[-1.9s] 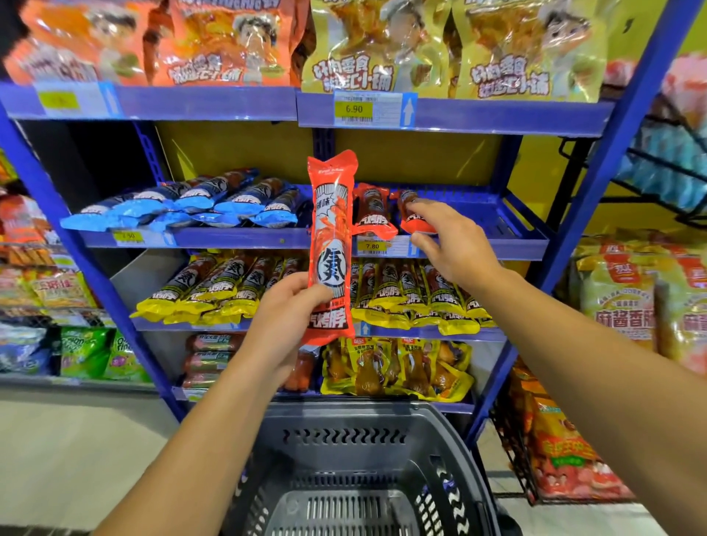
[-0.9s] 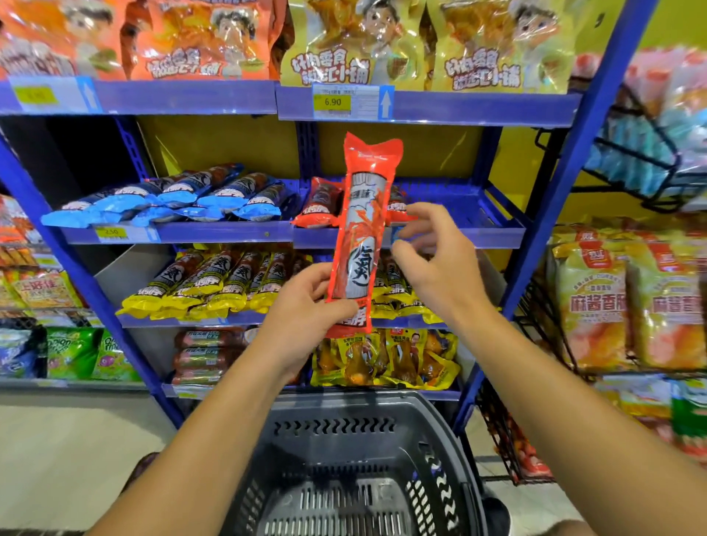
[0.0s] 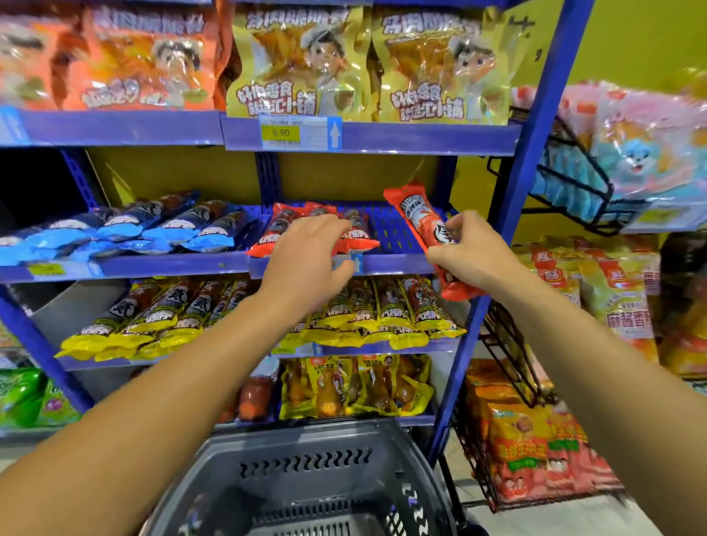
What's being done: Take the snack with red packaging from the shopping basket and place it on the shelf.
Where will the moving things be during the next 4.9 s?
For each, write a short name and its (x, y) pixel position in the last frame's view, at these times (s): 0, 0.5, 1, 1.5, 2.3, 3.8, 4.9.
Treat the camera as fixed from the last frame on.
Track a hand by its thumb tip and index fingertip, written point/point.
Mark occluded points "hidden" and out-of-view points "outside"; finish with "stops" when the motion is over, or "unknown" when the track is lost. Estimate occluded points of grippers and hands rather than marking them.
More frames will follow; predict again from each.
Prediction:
long red snack packet: (433, 238) (411, 223) (411, 223) (402, 228) (389, 225) (393, 224) (386, 224)
left hand: (348, 260)/(346, 222) (359, 251)/(360, 220) (361, 248)/(357, 217) (355, 248)/(353, 219) (358, 249)/(359, 219) (316, 258)/(311, 226) (283, 261)/(273, 228)
right hand: (430, 251)/(445, 229) (407, 223)/(425, 208) (405, 235)/(419, 207) (409, 253)/(409, 225) (387, 247)/(389, 223) (374, 257)/(377, 220) (380, 255)/(388, 218)

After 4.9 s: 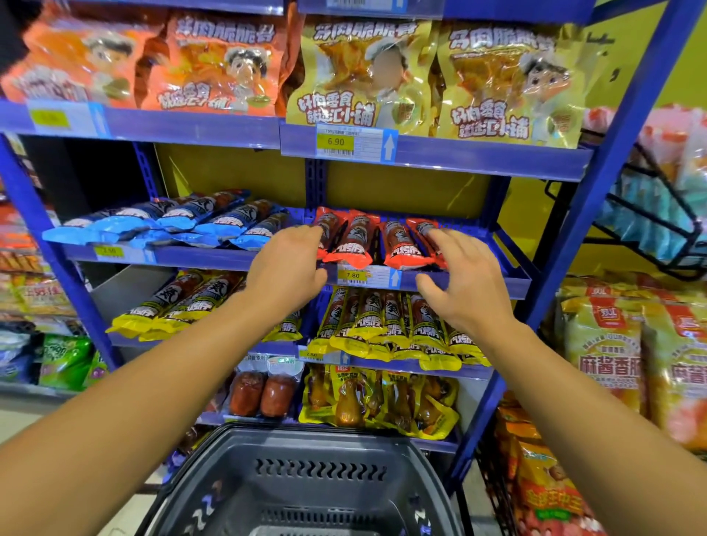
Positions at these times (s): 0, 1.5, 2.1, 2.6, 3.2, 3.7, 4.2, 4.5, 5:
left hand: (322, 266)/(316, 233) (292, 261)/(289, 226) (315, 270)/(317, 230) (309, 254)/(313, 242) (309, 255)/(314, 237) (312, 255)/(313, 238) (320, 264)/(324, 228) (385, 263)/(387, 228) (400, 259)/(402, 234)
right hand: (421, 272)/(432, 234) (362, 267)/(364, 232) (358, 260)/(366, 220) (382, 262)/(387, 234) (388, 263)/(391, 239) (387, 269)/(390, 244) (392, 275)/(400, 232) (445, 277)/(448, 243) (430, 278)/(440, 240)

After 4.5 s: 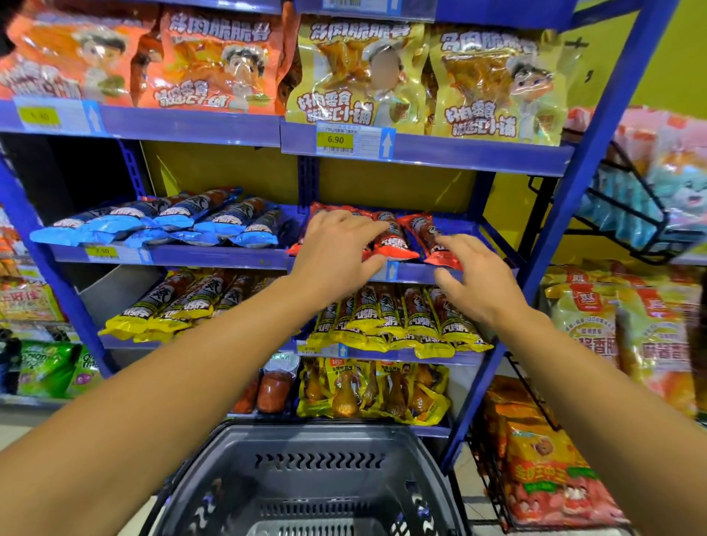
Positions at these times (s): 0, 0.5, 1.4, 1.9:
long red snack packet: (431, 239) (426, 237) (416, 239) (416, 239)
left hand: (383, 256)/(383, 223) (396, 252)/(397, 229) (228, 241)/(229, 216) (230, 240)/(227, 211)
right hand: (439, 268)/(440, 236) (424, 270)/(433, 233) (263, 235)/(261, 217) (256, 245)/(263, 212)

